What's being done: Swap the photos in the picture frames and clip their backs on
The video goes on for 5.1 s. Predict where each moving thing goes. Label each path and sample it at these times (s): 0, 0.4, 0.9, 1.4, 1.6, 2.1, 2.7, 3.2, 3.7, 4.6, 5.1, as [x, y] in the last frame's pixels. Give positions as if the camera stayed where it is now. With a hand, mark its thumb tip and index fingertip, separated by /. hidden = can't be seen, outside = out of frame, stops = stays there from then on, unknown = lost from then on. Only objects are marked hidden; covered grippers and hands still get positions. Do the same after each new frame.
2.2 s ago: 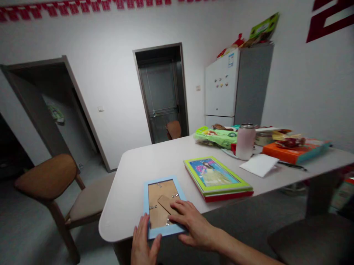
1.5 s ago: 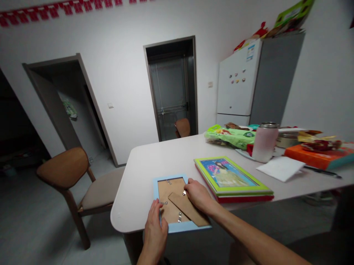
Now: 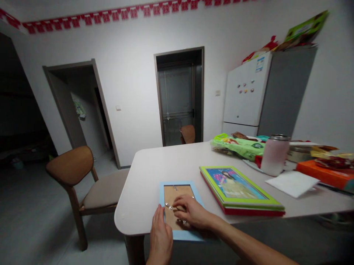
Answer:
light blue picture frame: [181, 209] [182, 208] [182, 208] [191, 211] [191, 211] [188, 210] [191, 207] [186, 208] [183, 211] stops
brown backing board with stand: [180, 208] [181, 208] [180, 207] [179, 204] [169, 197] [142, 210] [138, 211] stops
pink portrait photo: hidden hidden hidden hidden hidden hidden hidden [155, 204] [159, 208] [184, 204] [162, 182]
cream printed paper insert: hidden hidden hidden hidden hidden [187, 208] [183, 196] [137, 200] [137, 203] [168, 197] [187, 193]
left hand: [166, 227]/[163, 208] [165, 228]/[163, 208] [168, 226]/[165, 207] [168, 200]/[164, 194] [153, 198]/[149, 192] [128, 208]/[127, 199] [190, 223]/[189, 198] [144, 211]/[141, 203] [146, 212]/[143, 205] [164, 219]/[170, 206] unknown
right hand: [178, 209]/[174, 206] [176, 189]/[174, 189] [187, 212]/[184, 207] [179, 201]/[173, 194] [189, 195]/[184, 188] [204, 205]/[200, 191] [193, 190]/[195, 175] [199, 197]/[197, 188] [183, 207]/[178, 199] [177, 200]/[168, 200] [194, 189]/[187, 187]

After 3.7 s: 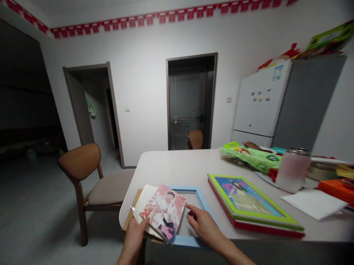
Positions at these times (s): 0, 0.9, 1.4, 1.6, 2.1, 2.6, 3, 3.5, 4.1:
pink portrait photo: [165, 212] [192, 211] [170, 185] [179, 200] [183, 186] [183, 186] [183, 187] hidden hidden
cream printed paper insert: [144, 205] [176, 202] [196, 200] [202, 210] [190, 211] [192, 211] [190, 211] [184, 210] [184, 212]
left hand: [152, 215]/[150, 207] [172, 224]/[178, 212] unknown
right hand: [189, 214]/[184, 206] [186, 206]/[176, 205] [204, 197]/[196, 193] [208, 204]/[202, 194] [199, 206]/[194, 197] [198, 206]/[196, 200] [198, 206]/[196, 201] [190, 208]/[193, 202] [193, 223]/[186, 206]

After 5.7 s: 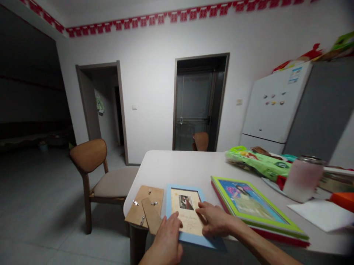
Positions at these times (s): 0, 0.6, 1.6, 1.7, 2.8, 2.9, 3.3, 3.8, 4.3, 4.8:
brown backing board with stand: [146, 206] [145, 206] [187, 209] [188, 208] [190, 213] [188, 214] [187, 214] [187, 214] [188, 212] [186, 210]
left hand: [175, 247]/[181, 226] [130, 226]/[136, 211] [190, 244]/[186, 222] [188, 243]/[186, 221] [190, 249]/[184, 220] [190, 250]/[184, 221] [191, 251]/[184, 222] [190, 252]/[184, 222] [187, 249]/[185, 221] [182, 242]/[181, 218]

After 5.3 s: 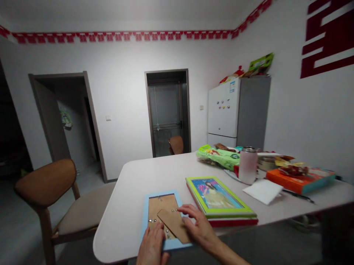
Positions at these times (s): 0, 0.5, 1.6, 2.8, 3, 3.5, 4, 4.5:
light blue picture frame: [167, 219] [188, 185] [173, 180] [155, 182] [155, 182] [160, 177] [181, 191] [181, 233]
brown backing board with stand: [166, 217] hidden hidden hidden hidden hidden hidden [179, 231]
pink portrait photo: hidden [188, 183] [172, 179] hidden hidden [159, 176] hidden hidden
green picture frame: [216, 195] [216, 195] [175, 195] [159, 180] stops
red picture frame: [231, 222] [231, 222] [178, 202] [161, 196] stops
left hand: [165, 254]/[169, 230] [184, 194]/[173, 185] unknown
right hand: [186, 218]/[178, 213] [204, 192]/[197, 188] [184, 182]/[183, 182] [168, 164]/[164, 161] [168, 159]/[167, 177] [162, 192]/[161, 187] [183, 187]/[181, 177] [196, 222]/[186, 214]

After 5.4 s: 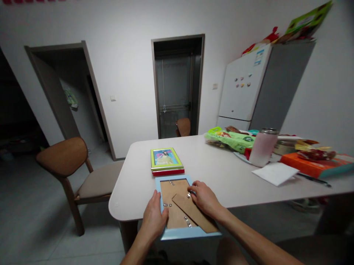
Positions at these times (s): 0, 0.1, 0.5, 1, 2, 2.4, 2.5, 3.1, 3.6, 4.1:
light blue picture frame: [181, 205] [180, 205] [180, 204] [181, 205] [187, 215] [180, 201] [180, 200] [178, 197] [181, 198] [185, 199]
brown backing board with stand: [180, 204] [178, 205] [179, 203] [180, 204] [175, 193] [139, 202] [138, 201] [132, 202] stops
cream printed paper insert: hidden hidden hidden hidden hidden [181, 199] [180, 199] [176, 193] [177, 190] [141, 193]
left hand: [165, 208]/[159, 192] [164, 209]/[159, 193] [163, 209]/[159, 193] [162, 208]/[158, 192] [164, 191]/[162, 187] [129, 195]/[130, 195] [127, 196]/[126, 193] [197, 213]/[187, 191] [188, 208]/[184, 186] [145, 207]/[141, 198]
right hand: [191, 193]/[186, 192] [183, 197]/[179, 194] [170, 193]/[169, 194] [177, 189]/[172, 182] [181, 198]/[173, 187] [195, 192]/[193, 184] [197, 195]/[195, 186] [193, 188]/[194, 172] [190, 185]/[189, 173] [200, 190]/[198, 184]

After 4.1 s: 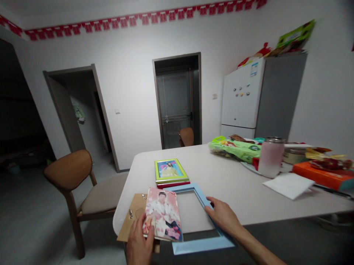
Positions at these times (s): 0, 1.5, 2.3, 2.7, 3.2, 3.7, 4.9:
light blue picture frame: [194, 216] [191, 224] [187, 219] [188, 215] stops
brown backing board with stand: [134, 216] [134, 216] [134, 216] [142, 216] [167, 219] [187, 214] [186, 215]
cream printed paper insert: [148, 210] [197, 214] [187, 218] [188, 209] [188, 209] hidden hidden
left hand: [151, 224]/[147, 214] [178, 234]/[171, 213] [164, 253]/[165, 221] [130, 244]/[131, 220] [163, 248]/[162, 220] [182, 239]/[183, 225] [189, 257]/[187, 233]
right hand: [209, 206]/[206, 198] [205, 200]/[197, 193] [192, 205]/[190, 196] [144, 245]/[145, 223] [187, 237]/[175, 224] [201, 228]/[192, 218] [199, 209]/[197, 214]

